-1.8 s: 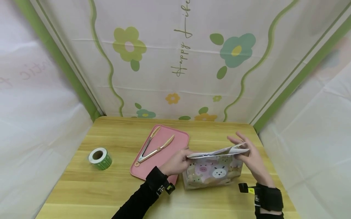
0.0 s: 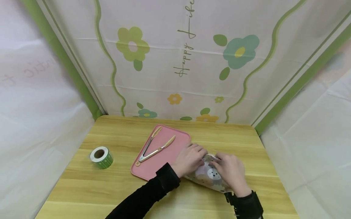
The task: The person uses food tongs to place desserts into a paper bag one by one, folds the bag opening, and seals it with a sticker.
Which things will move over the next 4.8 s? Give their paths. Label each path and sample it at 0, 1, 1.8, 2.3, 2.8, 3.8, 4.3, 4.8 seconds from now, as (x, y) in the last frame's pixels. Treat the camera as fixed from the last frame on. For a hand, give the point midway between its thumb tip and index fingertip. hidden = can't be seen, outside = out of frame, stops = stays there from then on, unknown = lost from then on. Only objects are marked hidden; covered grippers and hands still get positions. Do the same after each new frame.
patterned paper bag: (210, 173) (212, 173) (220, 169) (219, 168) (213, 172) stops
left hand: (206, 160) (208, 162) (184, 145) (209, 152) (211, 163) (203, 164) (200, 163) (198, 159)
right hand: (213, 163) (219, 164) (246, 169) (241, 165) (229, 167) (218, 167) (230, 168) (229, 166)

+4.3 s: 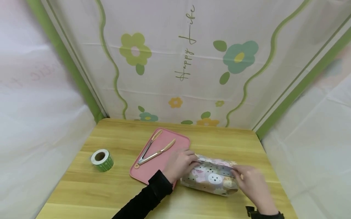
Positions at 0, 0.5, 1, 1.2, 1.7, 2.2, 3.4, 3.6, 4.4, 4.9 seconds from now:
roll of green stickers: (102, 160) (102, 160) (102, 160) (102, 160) (102, 160) (102, 160) (105, 160) (109, 160) (131, 154) (150, 157)
left hand: (200, 166) (198, 162) (191, 159) (186, 158) (116, 153) (101, 165) (102, 169) (105, 166) (129, 163) (150, 166)
right hand: (230, 172) (229, 170) (233, 168) (232, 168) (231, 166) (232, 166) (235, 164) (236, 163) (230, 161) (210, 163)

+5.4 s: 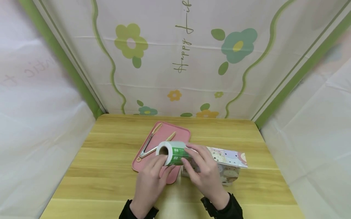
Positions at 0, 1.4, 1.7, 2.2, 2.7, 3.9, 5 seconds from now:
roll of green stickers: (173, 153) (177, 155) (172, 153) (154, 153) (118, 153) (113, 158) (113, 158)
green sticker: hidden hidden (191, 155) (200, 153) (204, 159) (207, 159) (204, 159)
left hand: (171, 164) (177, 168) (173, 167) (154, 164) (117, 161) (125, 157) (196, 165)
right hand: (183, 155) (192, 155) (199, 152) (207, 150) (212, 151) (217, 151) (212, 150)

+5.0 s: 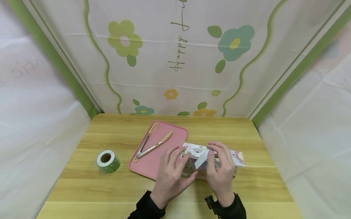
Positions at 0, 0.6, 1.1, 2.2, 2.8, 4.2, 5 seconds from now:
green sticker: (201, 159) (200, 159) (201, 156) (209, 158) (209, 160) (208, 158) (209, 163)
left hand: (193, 165) (197, 165) (195, 162) (208, 169) (210, 171) (207, 170) (211, 167)

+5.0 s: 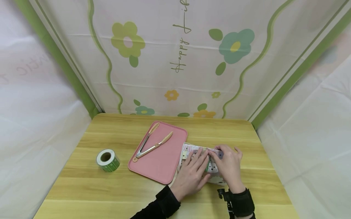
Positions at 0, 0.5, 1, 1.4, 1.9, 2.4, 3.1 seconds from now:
left hand: (210, 167) (208, 170) (205, 172) (203, 172) (205, 175) (203, 177) (186, 172)
right hand: (213, 152) (211, 152) (211, 152) (211, 151) (211, 152) (213, 150) (220, 146)

